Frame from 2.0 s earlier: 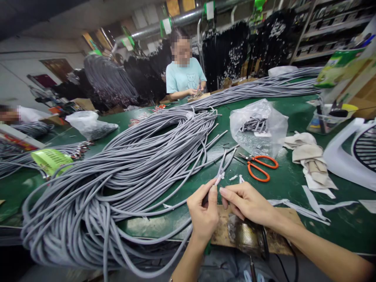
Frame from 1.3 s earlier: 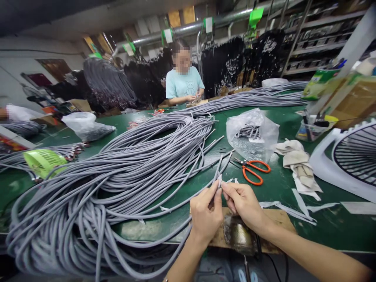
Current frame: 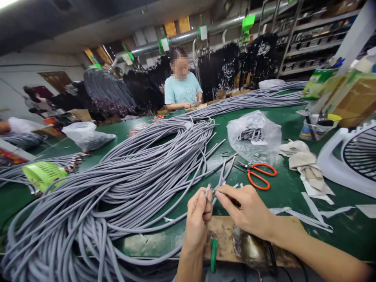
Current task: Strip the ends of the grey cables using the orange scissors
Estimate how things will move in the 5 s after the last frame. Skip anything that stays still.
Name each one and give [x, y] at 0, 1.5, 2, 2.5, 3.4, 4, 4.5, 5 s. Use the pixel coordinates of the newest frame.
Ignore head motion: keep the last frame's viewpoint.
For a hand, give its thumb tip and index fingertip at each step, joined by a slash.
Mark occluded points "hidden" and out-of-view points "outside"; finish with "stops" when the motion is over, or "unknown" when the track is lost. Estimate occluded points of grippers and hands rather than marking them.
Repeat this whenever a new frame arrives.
grey cable: [206, 197] [214, 194] [212, 195] [221, 193] [229, 204] [213, 196] [227, 206] [221, 195]
left hand: [205, 191]/[210, 202] [211, 193]/[216, 184] [214, 196]/[219, 190] [224, 194]/[230, 200] [227, 206]/[236, 202] [216, 196]/[221, 190] [228, 210]/[235, 207] [224, 198]/[223, 186]
right hand: [217, 196]/[214, 198] [219, 194]/[219, 203] [250, 152]/[241, 156] [231, 182]/[227, 184] [226, 190]/[235, 199] [226, 194]/[225, 200] [226, 186]/[234, 195] [256, 180]/[251, 178]

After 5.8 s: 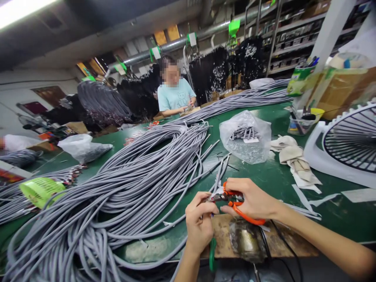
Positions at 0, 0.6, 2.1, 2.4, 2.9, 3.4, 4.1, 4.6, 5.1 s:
orange-handled scissors: [234, 201] [223, 190] [227, 203] [228, 204] [229, 207] [254, 179] [262, 180] stops
grey cable: [208, 201] [208, 192] [199, 200] [202, 201] [202, 205] [198, 270] [243, 275] stops
grey cable: hidden hidden hidden hidden hidden [214, 188] [212, 229] [207, 200] [211, 202]
thin metal pick tool: hidden hidden hidden hidden hidden [228, 195] [227, 189] [226, 184] [234, 201]
left hand: [208, 206]/[218, 216] [209, 196]/[209, 184] [200, 202]/[203, 211] [205, 205]/[214, 214] [204, 202]/[207, 203] [202, 261]/[209, 264] [208, 244]/[211, 244] [211, 204]/[213, 193] [213, 202]/[215, 195]
right hand: [225, 208]/[234, 201] [215, 192]/[220, 192] [218, 204]/[226, 202] [222, 203]/[226, 206] [226, 201]/[230, 208] [253, 177]/[256, 180] [228, 169]/[225, 170] [216, 188]/[213, 192] [220, 198]/[221, 208]

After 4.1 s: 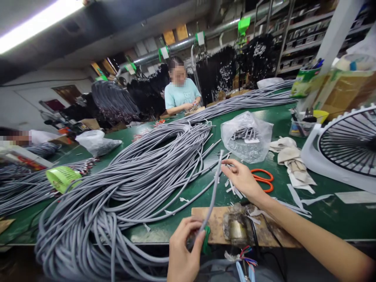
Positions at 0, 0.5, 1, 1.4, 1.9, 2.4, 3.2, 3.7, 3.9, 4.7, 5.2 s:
grey cable: [207, 218] [204, 193] [207, 195] [213, 197] [195, 204] [205, 203] [205, 198] [207, 199] [205, 198] [204, 198] [208, 202]
thin metal pick tool: [222, 184] [220, 178] [226, 194] [228, 194] [219, 196] [223, 195] [224, 194] [226, 191] [226, 190] [225, 185] [227, 190]
left hand: [202, 229]/[204, 230] [206, 194]/[208, 186] [208, 193]/[210, 188] [213, 199]/[218, 193] [198, 195]/[199, 190] [208, 196]/[208, 188] [204, 194]/[211, 194] [209, 194]/[212, 191] [204, 193]/[210, 193] [205, 192]/[210, 195] [210, 197]/[212, 193]
right hand: [222, 165]/[221, 166] [210, 181]/[208, 184] [214, 190]/[215, 199] [215, 190]/[217, 199] [216, 192]/[214, 195] [216, 190]/[216, 193] [215, 189]/[216, 195] [221, 188]/[220, 193] [217, 185]/[218, 188] [214, 192]/[212, 188] [214, 191]/[210, 191]

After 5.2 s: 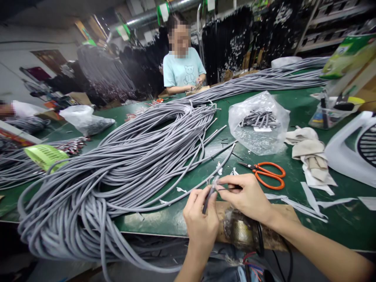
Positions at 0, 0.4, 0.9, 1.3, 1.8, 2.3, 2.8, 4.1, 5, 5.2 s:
grey cable: [209, 196] [200, 190] [204, 192] [206, 190] [203, 190] [205, 190] [203, 191] [211, 194] stops
thin metal pick tool: [233, 187] [227, 191] [228, 190] [228, 189] [227, 190] [249, 177] [227, 190] [231, 185] stops
left hand: [213, 194]/[215, 188] [203, 188]/[207, 183] [207, 191]/[211, 186] [210, 191]/[212, 186] [207, 191]/[209, 185] [211, 188]/[214, 186] [208, 188]/[210, 187] [214, 192]/[218, 187] [216, 192]/[218, 188] [218, 192]/[219, 189]
right hand: [218, 188]/[213, 186] [215, 186]/[221, 199] [213, 186]/[223, 202] [214, 184]/[226, 200] [212, 186]/[227, 200] [230, 175]/[229, 183] [215, 186]/[220, 196] [220, 186]/[218, 192] [220, 188]/[215, 185] [222, 184]/[220, 190]

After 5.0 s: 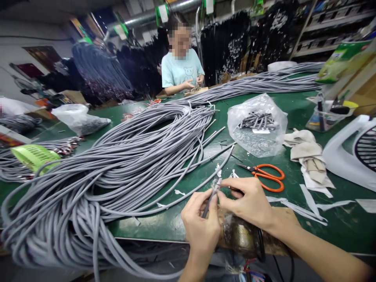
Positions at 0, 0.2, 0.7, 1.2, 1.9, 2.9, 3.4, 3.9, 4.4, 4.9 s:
grey cable: [211, 199] [212, 199] [214, 193] [206, 199] [206, 198] [216, 203] [212, 203] [205, 193] [205, 194] [212, 196]
thin metal pick tool: [233, 189] [234, 189] [236, 181] [230, 183] [230, 196] hidden hidden [229, 198] [232, 196] hidden
left hand: [217, 196]/[218, 191] [218, 195]/[219, 193] [221, 192]/[223, 204] [205, 183]/[208, 196] [209, 201]/[209, 195] [219, 202]/[228, 198] [216, 203]/[224, 197] [208, 195]/[210, 187] [209, 197]/[213, 185] [214, 194]/[222, 190]
right hand: [220, 191]/[215, 188] [223, 188]/[220, 194] [222, 182]/[215, 183] [218, 187]/[212, 189] [214, 196]/[212, 201] [220, 187]/[223, 196] [218, 190]/[235, 204] [213, 194]/[225, 209] [216, 189]/[230, 206] [229, 190]/[219, 186]

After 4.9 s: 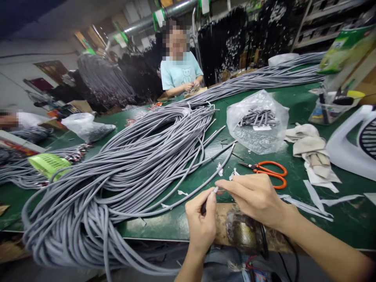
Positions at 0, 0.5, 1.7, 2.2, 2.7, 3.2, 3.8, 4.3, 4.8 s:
orange-handled scissors: [266, 170] [266, 170] [266, 170] [266, 170] [266, 170] [265, 171] [229, 176] [231, 178] [223, 171]
grey cable: [211, 195] [213, 196] [207, 198] [210, 197] [186, 208] [68, 281] [197, 176] [204, 181] [207, 178]
left hand: [214, 193]/[223, 189] [214, 195]/[221, 207] [206, 196]/[206, 188] [210, 196]/[216, 190] [191, 208]/[191, 201] [92, 255]/[84, 260] [199, 175]/[203, 168] [207, 176]/[215, 181] [212, 181]/[212, 173]
right hand: [228, 188]/[218, 185] [230, 183]/[222, 179] [224, 197]/[222, 202] [222, 200]/[225, 213] [241, 180]/[241, 182] [272, 171]/[267, 169] [231, 175]/[226, 169] [231, 176]/[232, 177] [214, 174]/[219, 173]

